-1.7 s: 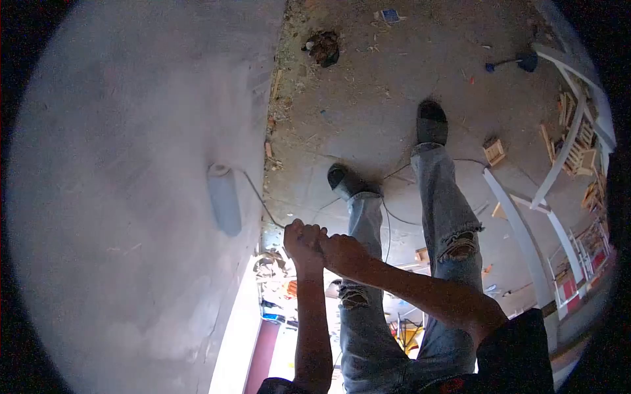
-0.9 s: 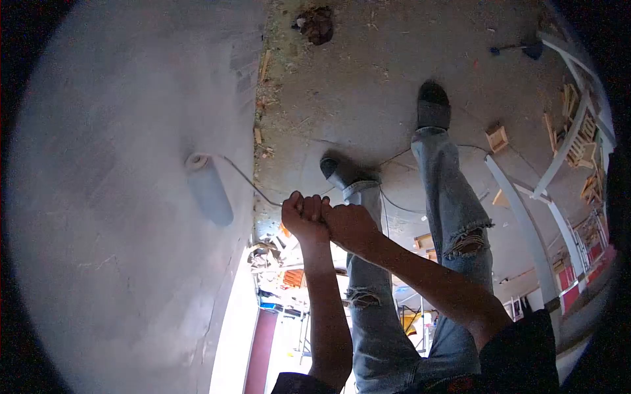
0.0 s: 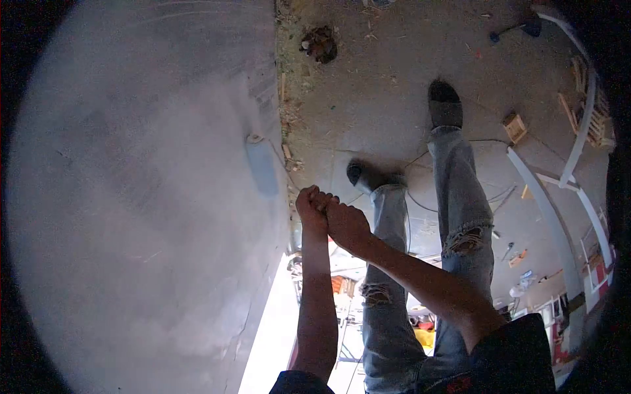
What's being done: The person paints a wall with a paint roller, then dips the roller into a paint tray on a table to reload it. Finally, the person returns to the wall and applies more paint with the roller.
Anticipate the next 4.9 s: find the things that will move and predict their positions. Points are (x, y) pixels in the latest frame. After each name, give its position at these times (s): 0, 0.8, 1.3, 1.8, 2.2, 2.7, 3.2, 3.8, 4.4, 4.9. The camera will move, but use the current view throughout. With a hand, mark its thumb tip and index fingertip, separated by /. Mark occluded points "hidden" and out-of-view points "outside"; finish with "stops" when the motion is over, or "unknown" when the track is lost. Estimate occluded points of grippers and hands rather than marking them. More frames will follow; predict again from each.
light blue paint roller: (261, 165) (270, 171) (274, 165) (258, 187) (252, 188) (268, 150) (248, 196) (266, 157) (239, 138) (230, 150)
left hand: (310, 187)/(314, 197) (302, 203)/(305, 214) (314, 188)/(314, 201) (314, 207)/(317, 219) (308, 221)/(311, 232) (316, 173)/(315, 185) (310, 220)/(314, 227) (326, 186)/(325, 202) (298, 176)/(295, 193) (291, 192)/(290, 212)
right hand: (331, 217)/(336, 213) (321, 235)/(325, 227) (335, 219)/(340, 215) (340, 235)/(345, 222) (330, 258)/(337, 245) (333, 202)/(339, 193) (338, 248)/(343, 238) (345, 223)/(352, 215) (313, 212)/(322, 204) (314, 245)/(322, 231)

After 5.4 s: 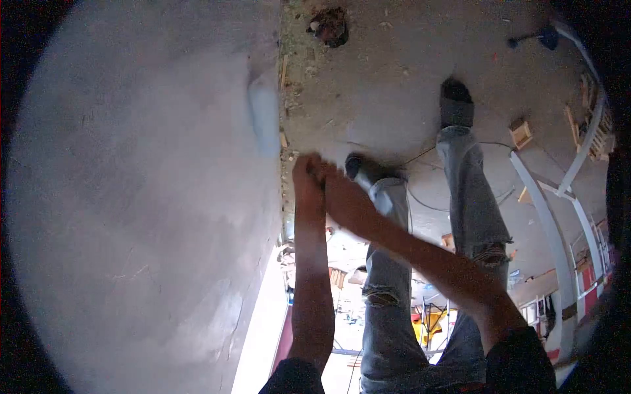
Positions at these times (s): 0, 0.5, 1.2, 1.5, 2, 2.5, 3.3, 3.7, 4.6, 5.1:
light blue paint roller: (264, 118) (275, 127) (272, 149) (274, 152) (272, 174) outside outside outside outside (176, 37)
left hand: (310, 154)/(311, 169) (315, 160)/(316, 174) (313, 181)/(311, 195) (320, 182)/(321, 196) (344, 218)/(344, 232) (456, 74)/(477, 173) (224, 45)/(271, 59) outside/(320, 1) (346, 11)/(355, 22) (344, 17)/(365, 33)
right hand: (328, 188)/(331, 179) (330, 188)/(332, 179) (328, 212)/(334, 203) (338, 212)/(342, 205) (360, 262)/(370, 251) (492, 322)/(488, 263) (336, 258)/(364, 201) (334, 19)/(338, 20) (392, 35)/(390, 38) (421, 103)/(414, 74)

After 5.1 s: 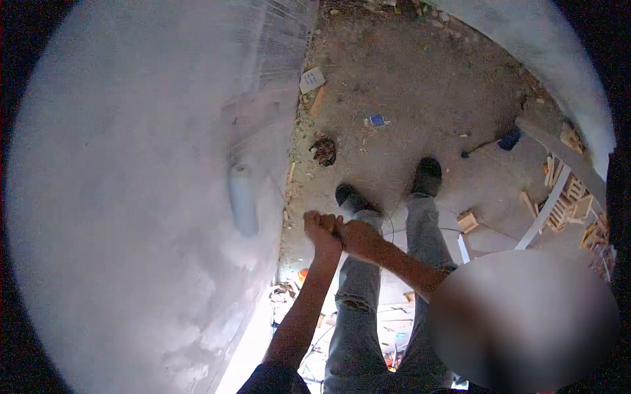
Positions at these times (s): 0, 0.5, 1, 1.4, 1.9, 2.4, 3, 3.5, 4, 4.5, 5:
light blue paint roller: (244, 202) (247, 158) (234, 103) (263, 112) (276, 123) (267, 128) (272, 127) (193, 144) (221, 138) (244, 127) (266, 124)
left hand: (312, 211)/(317, 222) (344, 209)/(348, 223) (337, 95)/(342, 102) (318, 128)/(323, 124) (328, 118)/(338, 120) (314, 130)/(328, 133) (329, 126)/(340, 130) (269, 169)/(281, 165) (291, 155)/(303, 155) (319, 140)/(323, 145) (332, 116)/(342, 118)
right hand: (341, 243)/(343, 228) (364, 260)/(367, 238) (379, 123)/(382, 110) (344, 148)/(345, 140) (353, 146)/(354, 139) (350, 145)/(351, 137) (358, 155)/(358, 147) (325, 157)/(325, 147) (325, 159)/(326, 149) (345, 158)/(349, 150) (348, 148)/(356, 144)

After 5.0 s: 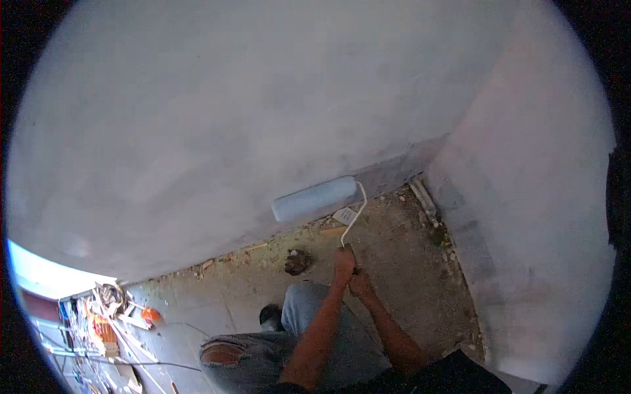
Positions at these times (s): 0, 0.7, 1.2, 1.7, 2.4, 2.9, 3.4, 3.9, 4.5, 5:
light blue paint roller: (314, 199) (309, 183) (308, 195) (307, 209) (329, 205) (321, 180) (319, 193) (312, 202) (316, 196) (276, 216)
left hand: (348, 244)/(350, 253) (349, 230)/(350, 239) (343, 244)/(343, 248) (342, 252)/(340, 257) (343, 281)/(330, 280) (335, 241)/(338, 253) (329, 245)/(338, 256) (326, 248)/(336, 263) (327, 246)/(337, 260) (293, 278)/(306, 292)
right hand: (343, 269)/(348, 273) (346, 261)/(344, 259) (341, 269)/(338, 271) (334, 274)/(336, 270) (329, 299)/(332, 289) (328, 268)/(332, 261) (333, 275)/(335, 267) (332, 281)/(335, 284) (334, 273)/(334, 274) (305, 309)/(308, 300)

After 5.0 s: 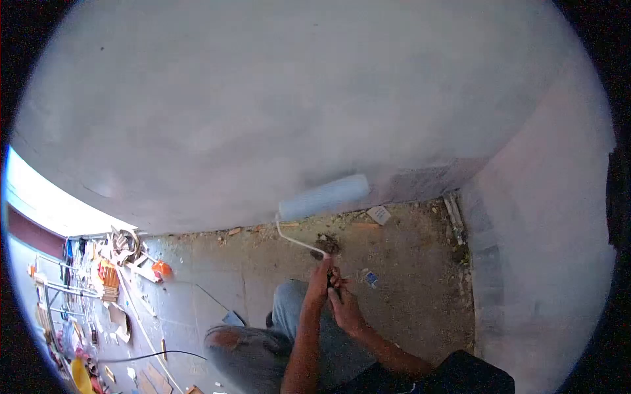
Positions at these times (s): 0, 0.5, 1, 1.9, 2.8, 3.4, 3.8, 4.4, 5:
light blue paint roller: (323, 197) (329, 154) (331, 151) (305, 91) (319, 113) (304, 82) (314, 178) (309, 174) (315, 177)
left hand: (326, 259)/(334, 275) (324, 226)/(336, 245) (326, 221)/(338, 241) (305, 193)/(322, 224) (307, 201)/(316, 226) (303, 185)/(314, 213) (310, 234)/(316, 253) (301, 232)/(304, 249) (306, 232)/(309, 252)
right hand: (331, 290)/(334, 284) (335, 257)/(333, 258) (339, 255)/(337, 255) (319, 239)/(316, 226) (313, 234)/(315, 229) (311, 227)/(308, 231) (312, 258)/(311, 258) (298, 257)/(300, 243) (293, 271)/(295, 259)

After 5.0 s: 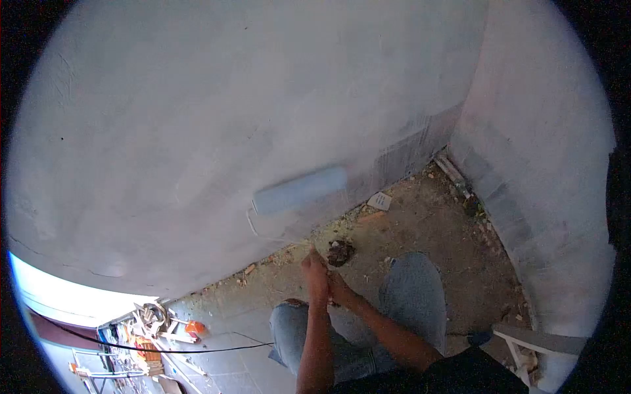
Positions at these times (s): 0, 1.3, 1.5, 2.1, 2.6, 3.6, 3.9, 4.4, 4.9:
light blue paint roller: (300, 190) (273, 216) (276, 224) (276, 236) (243, 176) (299, 217) (250, 257) (240, 255) (248, 264)
left hand: (311, 245)/(321, 263) (286, 269)/(298, 280) (290, 270)/(302, 283) (288, 274)/(300, 284) (267, 249)/(286, 261) (316, 264)/(326, 274) (275, 300)/(286, 303) (264, 282)/(267, 285) (267, 278)/(270, 281)
right hand: (314, 286)/(312, 275) (297, 291)/(299, 286) (301, 291)/(302, 294) (301, 291)/(305, 304) (287, 273)/(287, 262) (322, 291)/(325, 285) (295, 316)/(297, 313) (262, 313)/(266, 314) (261, 302)/(266, 304)

